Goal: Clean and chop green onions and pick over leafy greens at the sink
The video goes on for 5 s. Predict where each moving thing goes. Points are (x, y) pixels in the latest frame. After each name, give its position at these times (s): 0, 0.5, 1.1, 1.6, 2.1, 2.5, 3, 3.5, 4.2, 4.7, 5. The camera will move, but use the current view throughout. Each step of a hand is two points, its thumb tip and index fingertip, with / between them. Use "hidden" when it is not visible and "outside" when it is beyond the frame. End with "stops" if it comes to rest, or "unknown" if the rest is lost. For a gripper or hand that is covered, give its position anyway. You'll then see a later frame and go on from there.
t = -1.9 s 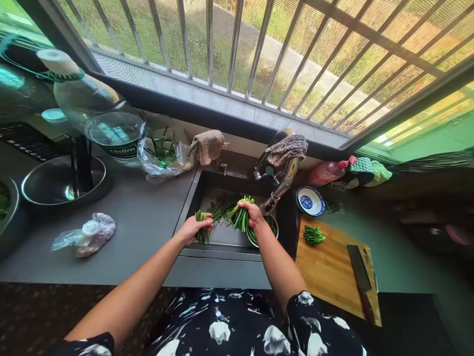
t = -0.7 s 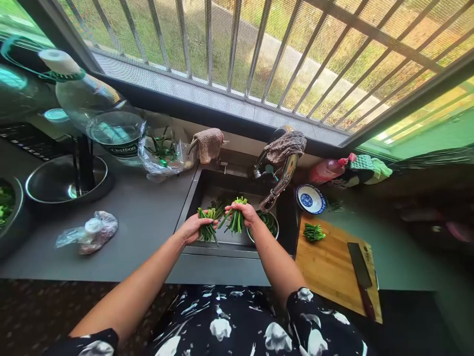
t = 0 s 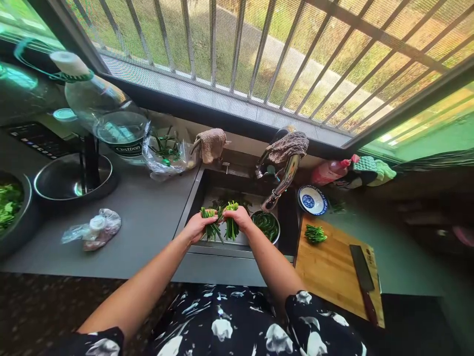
bundle of cut green onion stalks: (232, 222) (242, 218) (240, 222) (232, 215) (238, 217) (239, 216) (234, 222) (236, 221) (231, 222) (228, 216) (226, 224)
loose handful of green onion pieces: (211, 223) (187, 198) (173, 171) (212, 213) (216, 217) (211, 222) (213, 222) (211, 225) (210, 226) (175, 188) (153, 158)
left hand: (220, 218)/(216, 212) (196, 193)/(192, 189) (181, 166)/(179, 162) (224, 212)/(222, 202) (227, 217)/(224, 210) (224, 221)/(220, 213) (221, 219)/(219, 213) (220, 221)/(219, 215) (218, 220)/(217, 216) (187, 181)/(183, 178) (167, 149)/(164, 147)
right hand: (223, 214)/(224, 214) (239, 209)/(240, 208) (236, 212)/(236, 211) (224, 207)/(225, 205) (230, 209)/(231, 207) (237, 205)/(237, 204) (224, 215)/(225, 212) (231, 212)/(231, 210) (225, 213)/(227, 211) (220, 207)/(222, 205) (220, 211)/(221, 210)

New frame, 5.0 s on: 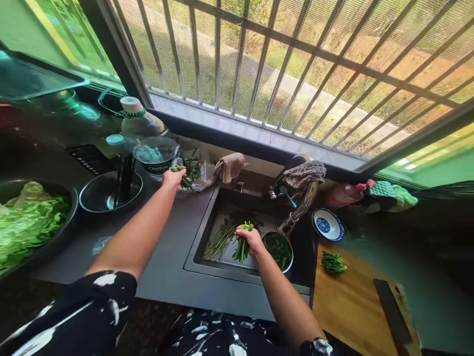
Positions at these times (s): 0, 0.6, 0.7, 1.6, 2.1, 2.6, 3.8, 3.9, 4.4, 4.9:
bundle of cut green onion stalks: (243, 243) (244, 235) (245, 235) (247, 238) (243, 234) (244, 235) (234, 239) (231, 232) (198, 187) (235, 234)
loose handful of green onion pieces: (181, 177) (225, 232) (225, 234) (228, 246) (226, 245) (226, 248) (211, 232) (207, 233) (205, 238) (219, 234)
left hand: (193, 169)/(191, 167) (237, 230)/(234, 224) (238, 230)/(236, 227) (242, 246)/(237, 237) (240, 243)/(237, 233) (232, 246)/(237, 236) (216, 226)/(216, 219) (213, 228)/(211, 221) (210, 233)/(209, 227) (215, 241)/(227, 221)
right hand: (238, 230)/(238, 229) (234, 226)/(235, 224) (240, 226)/(240, 224) (239, 233)/(241, 233) (234, 231)/(235, 229) (231, 232)/(234, 231) (224, 235)/(228, 230) (221, 227)/(224, 224) (192, 183)/(194, 183) (223, 231)/(224, 226)

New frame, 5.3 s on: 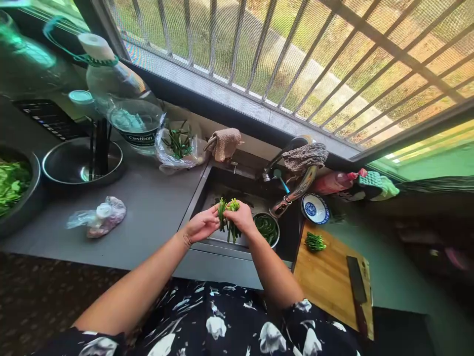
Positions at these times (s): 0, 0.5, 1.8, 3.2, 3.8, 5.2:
bundle of cut green onion stalks: (233, 218) (237, 215) (218, 186) (239, 219) (244, 220) (236, 220)
loose handful of green onion pieces: (222, 215) (223, 217) (192, 225) (221, 222) (232, 220) hidden
left hand: (219, 222)/(228, 204) (225, 219)/(228, 208) (198, 225)/(198, 218) (223, 221)/(226, 213) (235, 225)/(238, 213) (243, 218)/(242, 214)
right hand: (225, 213)/(226, 210) (228, 208)/(232, 205) (208, 184)/(210, 181) (230, 212)/(232, 208) (236, 218)/(239, 213) (242, 203)/(231, 214)

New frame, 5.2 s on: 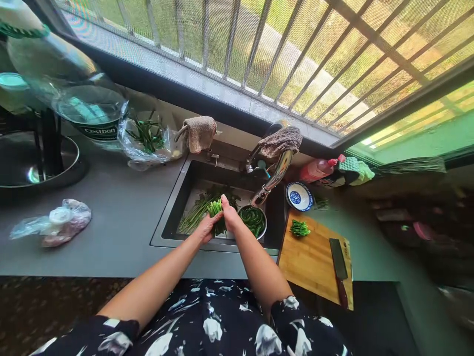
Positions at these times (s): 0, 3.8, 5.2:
bundle of cut green onion stalks: (217, 215) (244, 216) (254, 214)
left hand: (223, 212)/(223, 208) (256, 220)/(250, 211) (258, 203)/(256, 200)
right hand: (222, 196)/(211, 209) (249, 202)/(242, 206) unknown

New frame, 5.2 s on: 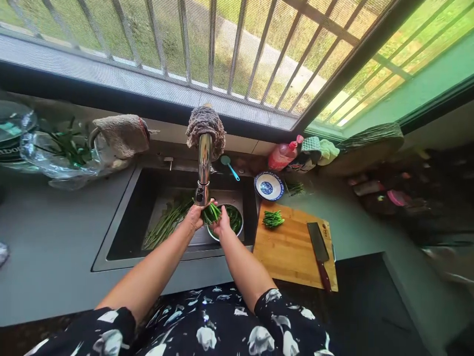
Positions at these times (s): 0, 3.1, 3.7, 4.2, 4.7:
bundle of cut green onion stalks: (211, 214) (190, 205) (186, 211) (208, 213) (305, 186)
left hand: (213, 201)/(213, 199) (202, 201)/(200, 197) (193, 213)/(193, 208) (211, 219)/(212, 212) (307, 192)/(307, 186)

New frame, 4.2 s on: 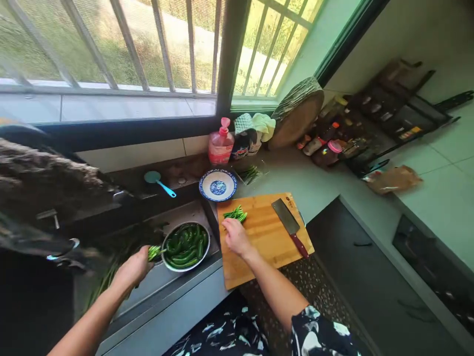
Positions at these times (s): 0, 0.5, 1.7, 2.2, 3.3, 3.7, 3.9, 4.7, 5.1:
bundle of cut green onion stalks: (150, 255) (258, 170) (250, 176) (250, 176) (250, 176) (250, 176) hidden hidden hidden
small bunch of short green onion stalks: (236, 216) (233, 224) (168, 268) (80, 313) (57, 343) (39, 355) outside outside outside
left hand: (153, 264)/(154, 253) (260, 176)/(258, 169) (164, 261)/(178, 255) (76, 325)/(96, 299) (70, 347)/(72, 320) outside/(56, 336) outside/(40, 349) outside outside/(0, 347)
right hand: (226, 237)/(217, 225) (238, 223)/(234, 216) (184, 258)/(151, 259) (86, 295)/(100, 283) (64, 335)/(76, 321) (52, 320)/(57, 319) (12, 319)/(19, 320) outside outside

